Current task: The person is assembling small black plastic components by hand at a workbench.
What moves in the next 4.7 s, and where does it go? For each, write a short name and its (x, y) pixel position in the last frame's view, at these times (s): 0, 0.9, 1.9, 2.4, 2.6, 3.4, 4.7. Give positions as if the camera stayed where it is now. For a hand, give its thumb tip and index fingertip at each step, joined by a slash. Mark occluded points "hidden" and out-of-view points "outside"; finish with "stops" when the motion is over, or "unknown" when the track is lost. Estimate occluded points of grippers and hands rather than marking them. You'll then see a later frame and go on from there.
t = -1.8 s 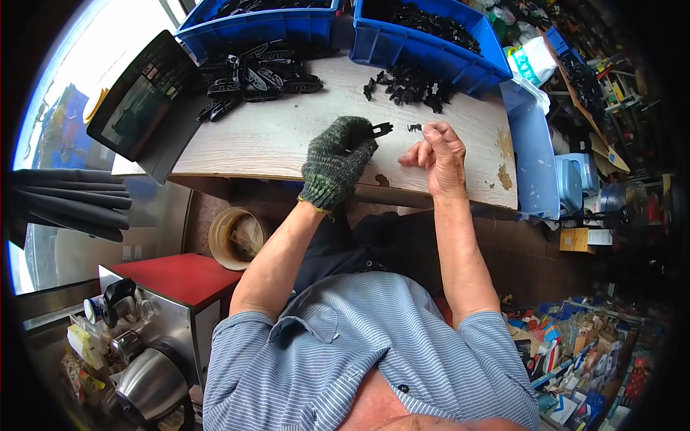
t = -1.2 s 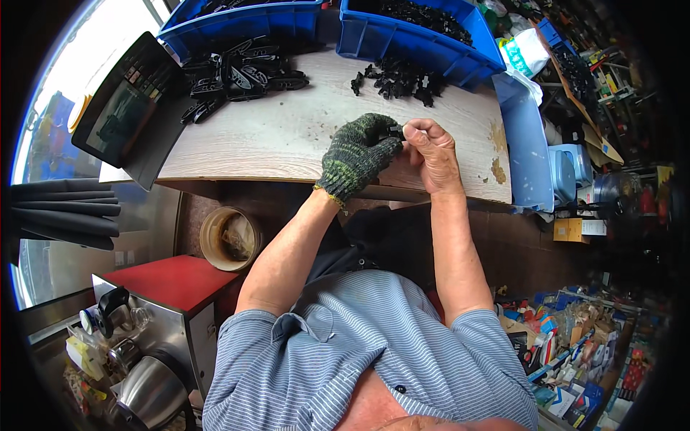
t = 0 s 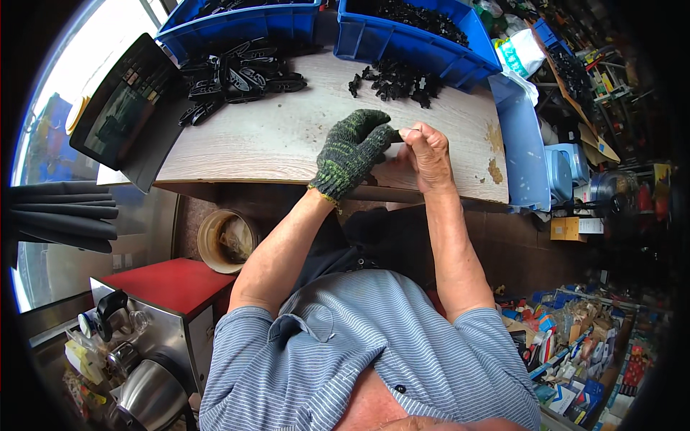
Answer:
long black plastic housing: (287, 85) (287, 85) (287, 85) (294, 83) (299, 89) (328, 107) (388, 134)
small black clip: hidden (368, 102) (390, 125) (390, 133) (390, 133) (391, 133) (401, 133)
left hand: (387, 127)/(383, 120) (362, 101)/(362, 100) (386, 126)/(387, 126) (303, 95)/(298, 80) (307, 100)/(300, 89) (325, 110)/(316, 104) (396, 142)/(388, 129)
right hand: (405, 127)/(410, 145) (445, 124)/(444, 129) (395, 125)/(393, 123) (400, 129)/(398, 131) (400, 129)/(399, 130) (402, 129)/(401, 131) (406, 128)/(405, 125)

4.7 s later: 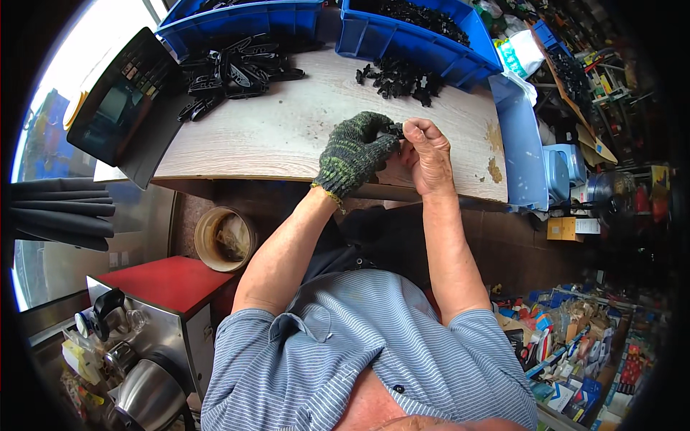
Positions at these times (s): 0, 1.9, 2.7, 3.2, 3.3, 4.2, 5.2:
long black plastic housing: (390, 131) (395, 131) (494, 126) hidden hidden hidden hidden
long black plastic housing: hidden hidden (286, 75) (286, 75) (286, 75) (343, 108) (386, 126)
small black clip: hidden hidden hidden (373, 124) (373, 123) (381, 129) (398, 127)
left hand: (397, 139)/(390, 127) (355, 80)/(352, 79) (354, 104)/(348, 94) (367, 122)/(365, 114) (371, 124)/(367, 116) (337, 117)/(343, 105) (392, 132)/(389, 125)
right hand: (408, 126)/(406, 123) (411, 125)/(416, 144) (473, 124)/(464, 129) (381, 121)/(378, 119) (378, 125)/(377, 123) (392, 124)/(392, 127) (403, 125)/(403, 122)

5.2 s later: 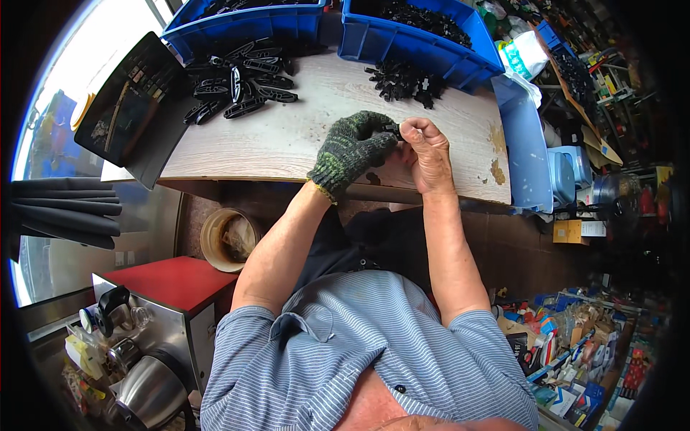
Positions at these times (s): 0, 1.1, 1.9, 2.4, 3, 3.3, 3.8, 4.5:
long black plastic housing: (388, 128) (389, 127) (399, 127) (414, 126) (512, 138) hidden hidden hidden
long black plastic housing: (277, 95) (277, 95) (277, 95) (277, 95) (280, 94) (320, 113) stops
small black clip: hidden hidden hidden hidden hidden hidden (428, 102) (424, 123)
left hand: (394, 134)/(392, 127) (389, 138)/(390, 127) (382, 125)/(381, 127) (333, 121)/(329, 101) (283, 112)/(286, 100) (323, 118)/(319, 113) (311, 100)/(306, 98) (413, 124)/(417, 102)
right hand: (405, 127)/(405, 124) (407, 124)/(406, 122) (392, 123)/(396, 140) (437, 120)/(429, 147) (457, 116)/(458, 122) (428, 103)/(432, 109) (427, 103)/(431, 106) (434, 123)/(430, 132)

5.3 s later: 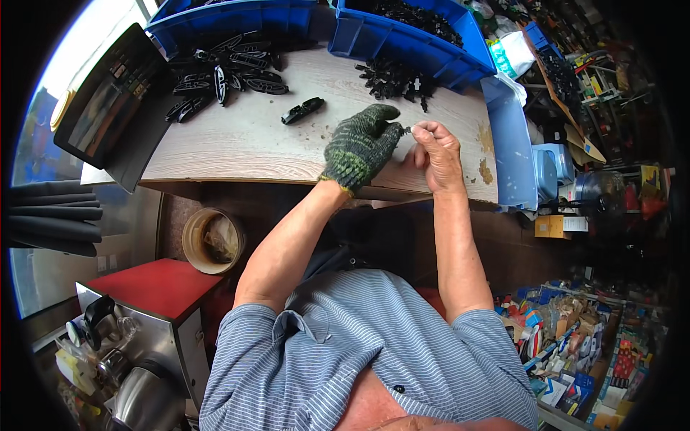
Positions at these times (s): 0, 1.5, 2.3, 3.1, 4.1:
long black plastic housing: (303, 110) (376, 134) (386, 139) (492, 116) hidden
small black clip: (408, 129) (386, 132) hidden hidden hidden
long black plastic housing: (267, 86) (267, 86) (267, 86) (311, 98) (317, 101)
small black clip: hidden (424, 104) (424, 104) (424, 104) (419, 118)
left hand: (396, 129)/(391, 117) (383, 148)/(381, 130) (379, 133)/(374, 134) (303, 101)/(309, 84) (379, 132)/(382, 111)
right hand: (416, 129)/(415, 127) (394, 134)/(393, 131) (386, 131)/(399, 152) (459, 118)/(459, 126) (426, 118)/(423, 126)

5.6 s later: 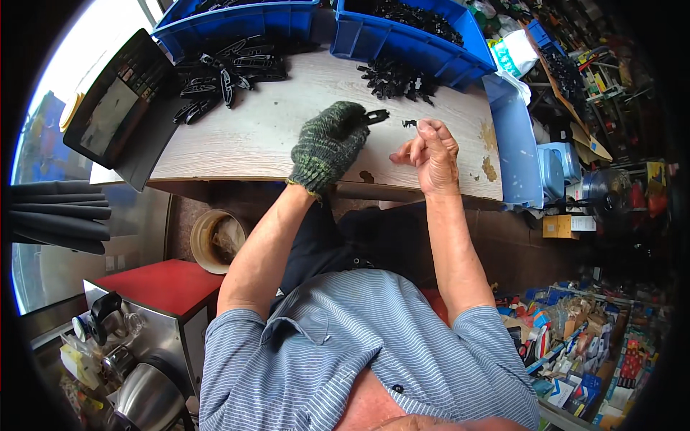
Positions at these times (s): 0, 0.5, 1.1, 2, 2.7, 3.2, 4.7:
long black plastic housing: (371, 117) (392, 131) (393, 130) (392, 132) (491, 124) hidden hidden
long black plastic housing: (226, 87) (226, 87) (226, 87) (227, 80) (293, 102) (321, 107) (315, 109)
small black clip: hidden hidden hidden hidden (427, 100) (426, 99) (390, 130)
left hand: (363, 127)/(360, 111) (398, 141)/(395, 128) (390, 126)/(386, 126) (236, 89)/(231, 86) (280, 112)/(281, 101) (314, 113)/(308, 105) (379, 132)/(368, 111)
right hand: (422, 124)/(418, 125) (407, 130)/(408, 127) (402, 122)/(404, 139) (407, 125)/(413, 146) (469, 117)/(468, 123) (427, 100)/(429, 100) (399, 126)/(399, 129)

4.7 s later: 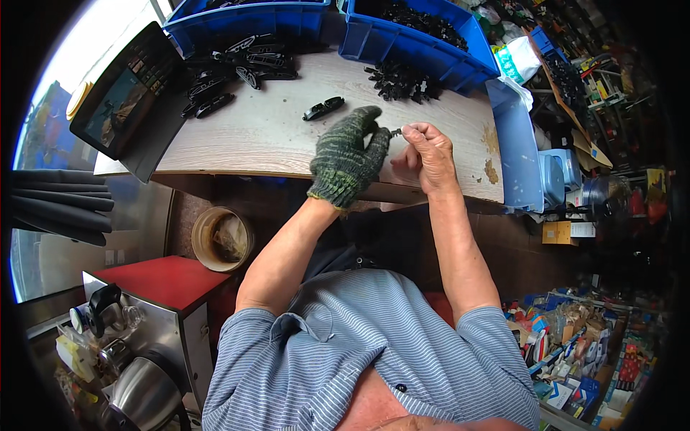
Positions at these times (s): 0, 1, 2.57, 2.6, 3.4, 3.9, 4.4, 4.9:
long black plastic housing: (323, 108) (385, 132) (479, 128) (482, 126) hidden hidden hidden hidden
long black plastic housing: (216, 105) (216, 105) (216, 105) (216, 105) (216, 105) (216, 105) (216, 105) (341, 108)
small black clip: hidden hidden hidden hidden (419, 92) (419, 106) (397, 124) (391, 134)
left hand: (386, 132)/(376, 111) (386, 140)/(385, 130) (252, 114)/(261, 99) (260, 116)/(270, 100) (311, 104)/(308, 90) (356, 124)/(356, 111) (394, 122)/(395, 121) (346, 116)/(338, 100)
right hand: (405, 128)/(405, 130) (398, 127)/(398, 125) (484, 123)/(477, 134) (487, 123)/(480, 133) (421, 85)/(425, 89) (422, 107)/(422, 112) (401, 123)/(400, 123) (401, 131)/(400, 132)

